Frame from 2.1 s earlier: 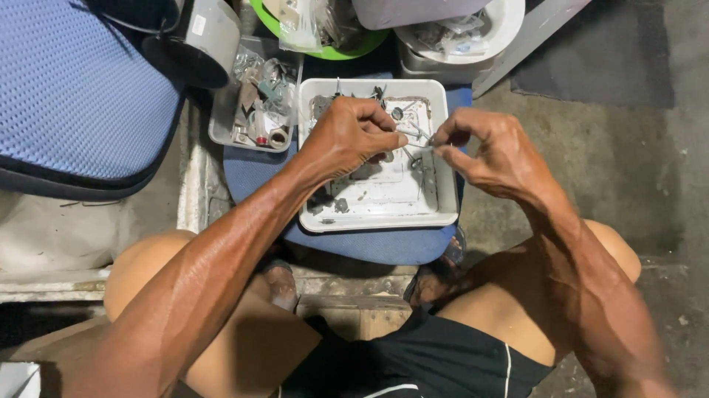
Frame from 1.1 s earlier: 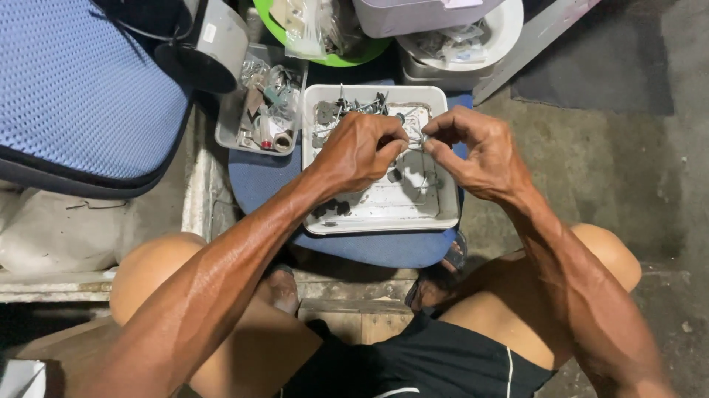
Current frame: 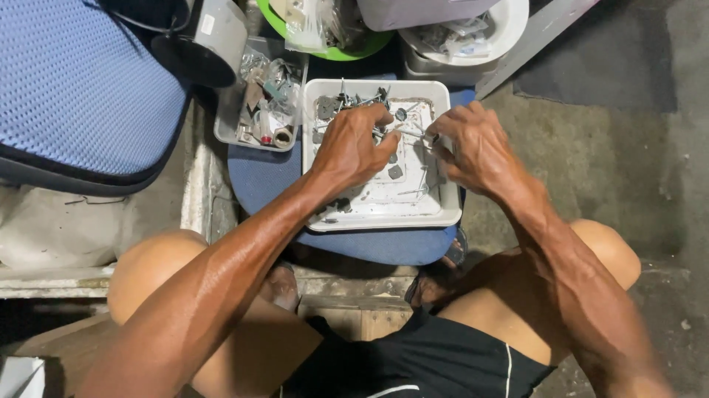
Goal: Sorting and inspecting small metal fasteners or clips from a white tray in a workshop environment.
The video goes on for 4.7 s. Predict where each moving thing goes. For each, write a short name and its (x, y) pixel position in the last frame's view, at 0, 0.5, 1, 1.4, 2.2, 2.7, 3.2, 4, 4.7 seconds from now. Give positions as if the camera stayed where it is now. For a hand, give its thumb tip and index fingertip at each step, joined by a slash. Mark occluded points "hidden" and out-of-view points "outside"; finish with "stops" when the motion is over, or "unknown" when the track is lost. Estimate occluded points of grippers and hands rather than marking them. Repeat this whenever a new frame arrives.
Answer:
thin metal nail: hidden hidden (417, 128) (428, 126) (424, 143) hidden hidden hidden hidden
thin metal nail: hidden hidden hidden hidden hidden hidden (405, 112) (412, 140) hidden
left hand: (392, 133)/(393, 122) (398, 150)/(399, 146) (401, 134)/(420, 114) (412, 130)/(420, 140) (418, 139)/(416, 133) (386, 108)/(393, 113) (389, 115)/(401, 102) (402, 145)/(404, 151) (386, 117)/(387, 122)
right hand: (442, 151)/(436, 140) (443, 153)/(439, 147) (434, 142)/(426, 133) (439, 129)/(438, 106) (430, 141)/(437, 134) (422, 120)/(423, 113) (417, 117)/(411, 107) (419, 144)/(412, 133) (421, 150)/(419, 146)

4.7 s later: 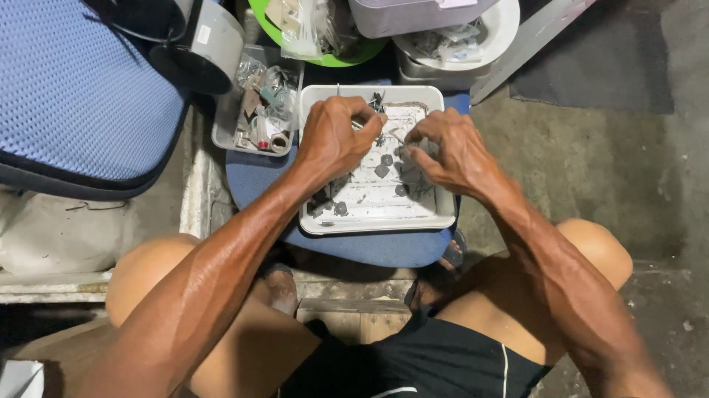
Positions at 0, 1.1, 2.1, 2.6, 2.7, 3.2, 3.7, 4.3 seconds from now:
thin metal nail: hidden hidden hidden (383, 132) (389, 133) (408, 122) (415, 133) hidden
left hand: (377, 120)/(378, 125) (384, 153)/(388, 158) (369, 102)/(375, 104) (365, 131)/(371, 131) (373, 128)/(376, 129) (398, 125)/(401, 123) (398, 135)/(392, 132) (346, 134)/(353, 141)
right hand: (413, 152)/(412, 149) (400, 159)/(399, 150) (390, 144)/(392, 134) (394, 135)/(394, 127) (400, 136)/(404, 122) (418, 124)/(417, 119) (432, 133)/(435, 131) (421, 157)/(423, 152)

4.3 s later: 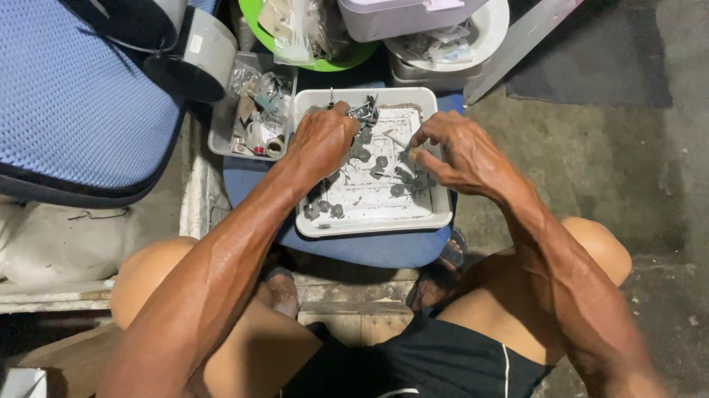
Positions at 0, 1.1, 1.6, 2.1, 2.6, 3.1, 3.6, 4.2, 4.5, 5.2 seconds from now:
thin metal nail: hidden hidden (394, 109) (399, 119) (418, 126) (407, 131) hidden hidden hidden hidden
thin metal nail: hidden hidden hidden hidden hidden hidden hidden (435, 116) (410, 123) (408, 128)
left hand: (341, 135)/(348, 142) (366, 108)/(374, 112) (387, 117)/(391, 115) (393, 118)/(394, 114) (391, 130)/(392, 131) (408, 131)/(399, 127) (356, 102)/(362, 101) (388, 124)/(393, 127) (389, 123)/(394, 128) (399, 132)/(404, 133)
right hand: (416, 156)/(417, 151) (388, 100)/(379, 92) (405, 108)/(393, 89) (409, 125)/(412, 110) (414, 132)/(415, 120) (411, 134)/(409, 128) (420, 166)/(417, 161) (428, 123)/(419, 104) (426, 126)/(423, 111) (417, 131)/(411, 124)

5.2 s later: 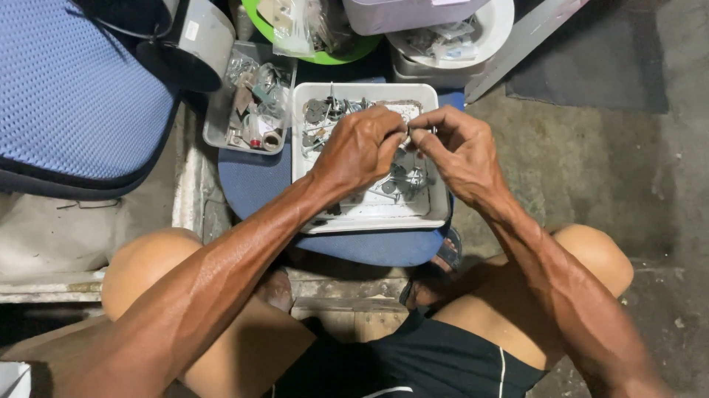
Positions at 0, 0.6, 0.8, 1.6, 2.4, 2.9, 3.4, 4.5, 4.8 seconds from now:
thin metal nail: (408, 129) (416, 142) (419, 155) hidden hidden hidden hidden hidden hidden
thin metal nail: hidden hidden hidden hidden (422, 124) (421, 147) hidden hidden hidden
left hand: (398, 134)/(404, 134) (404, 152)/(403, 148) (385, 163)/(379, 145) (387, 116)/(387, 114) (401, 128)/(404, 129) (381, 142)/(377, 127) (345, 122)/(347, 124) (401, 130)/(394, 122) (401, 122)/(404, 117)
right hand: (417, 133)/(411, 126) (428, 141)/(424, 138) (440, 167)/(439, 163) (421, 135)/(418, 117) (417, 131)/(416, 119) (435, 149)/(435, 146) (409, 165)/(409, 160) (408, 139)/(412, 132) (401, 144)/(417, 101)

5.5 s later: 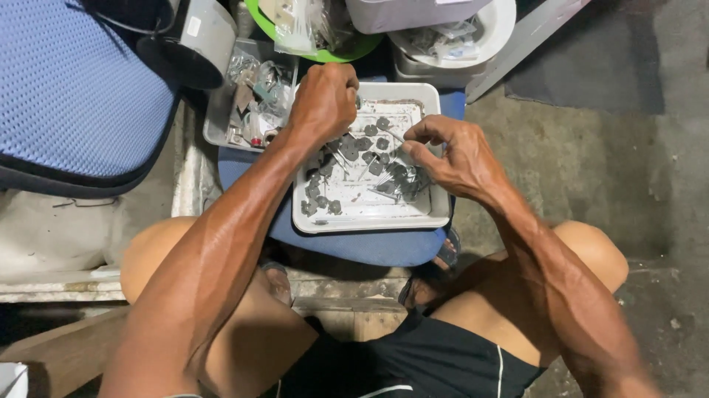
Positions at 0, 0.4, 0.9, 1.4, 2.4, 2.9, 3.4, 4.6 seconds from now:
thin metal nail: hidden hidden hidden (413, 119) (432, 115) hidden hidden hidden
thin metal nail: hidden hidden hidden hidden hidden hidden (398, 145) (412, 123)
left hand: (341, 90)/(357, 98) (347, 95)/(358, 92) (401, 109)/(397, 101) (398, 130)/(395, 116) (386, 104)/(376, 104) (348, 136)/(353, 144) (383, 135)/(371, 141) (393, 122)/(392, 116)
right hand: (409, 143)/(409, 148) (410, 146)/(411, 151) (415, 132)/(416, 106) (426, 120)/(427, 124) (427, 120)/(426, 114) (415, 136)/(412, 119) (401, 151)/(398, 137) (432, 123)/(436, 130)

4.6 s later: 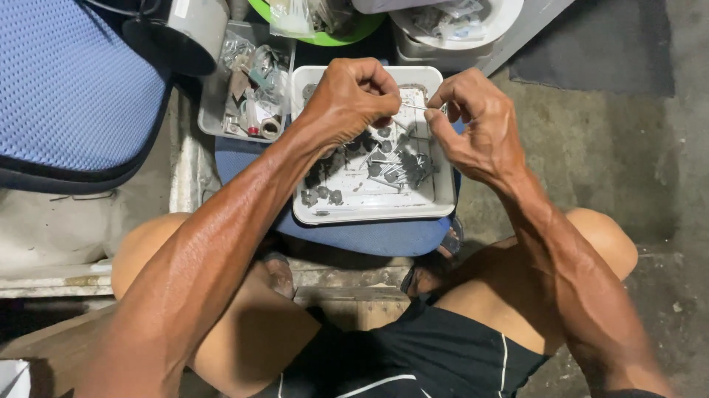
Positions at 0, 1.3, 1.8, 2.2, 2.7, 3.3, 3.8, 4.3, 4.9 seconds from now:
thin metal nail: hidden hidden (420, 110) (408, 123) (416, 109) hidden hidden hidden hidden
left hand: (394, 107)/(393, 100) (367, 108)/(363, 103) (400, 108)/(397, 109) (405, 122)/(407, 121) (402, 96)/(393, 107) (331, 83)/(338, 104) (315, 94)/(337, 110) (394, 125)/(401, 123) (397, 115)/(404, 115)
right hand: (435, 107)/(440, 114) (416, 132)/(416, 132) (425, 116)/(427, 106) (411, 127)/(414, 115) (431, 109)/(431, 108) (414, 149)/(417, 140) (411, 150)/(413, 142) (416, 123)/(414, 108) (415, 115)/(411, 108)

